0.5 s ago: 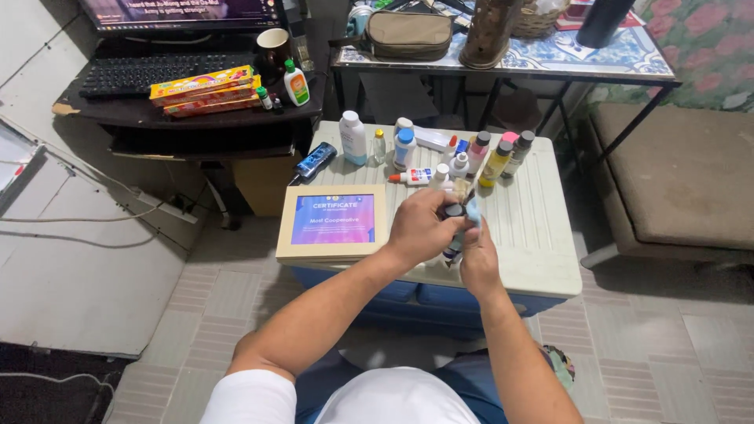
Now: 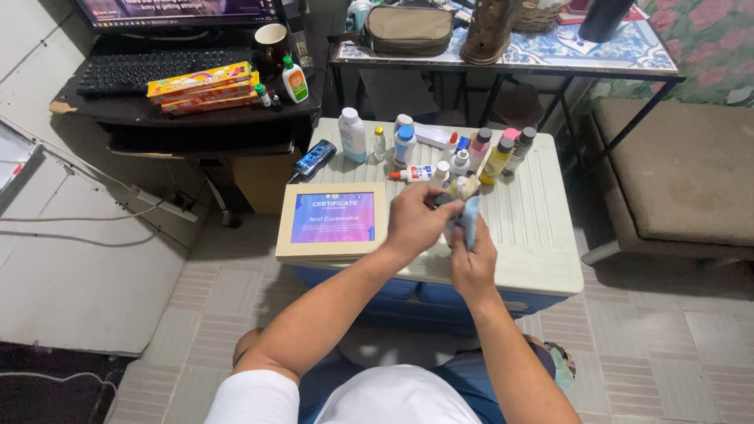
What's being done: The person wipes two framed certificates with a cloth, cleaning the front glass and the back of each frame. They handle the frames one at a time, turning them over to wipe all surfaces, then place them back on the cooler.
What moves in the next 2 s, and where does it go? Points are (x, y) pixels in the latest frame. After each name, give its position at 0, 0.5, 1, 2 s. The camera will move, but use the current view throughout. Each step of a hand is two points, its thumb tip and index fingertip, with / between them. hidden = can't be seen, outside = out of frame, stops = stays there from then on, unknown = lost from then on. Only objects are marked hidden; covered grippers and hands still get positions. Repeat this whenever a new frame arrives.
light blue cloth: (470, 220) (465, 228) (472, 251) (561, 219)
small dark-capped bottle: (454, 221) (454, 222) (464, 240) (556, 206)
left hand: (467, 209)/(448, 197) (470, 217)/(457, 204) (472, 246)/(469, 228) (520, 150)/(519, 132)
right hand: (451, 230)/(463, 207) (449, 223)/(462, 203) (460, 263)/(466, 231) (535, 219)/(564, 210)

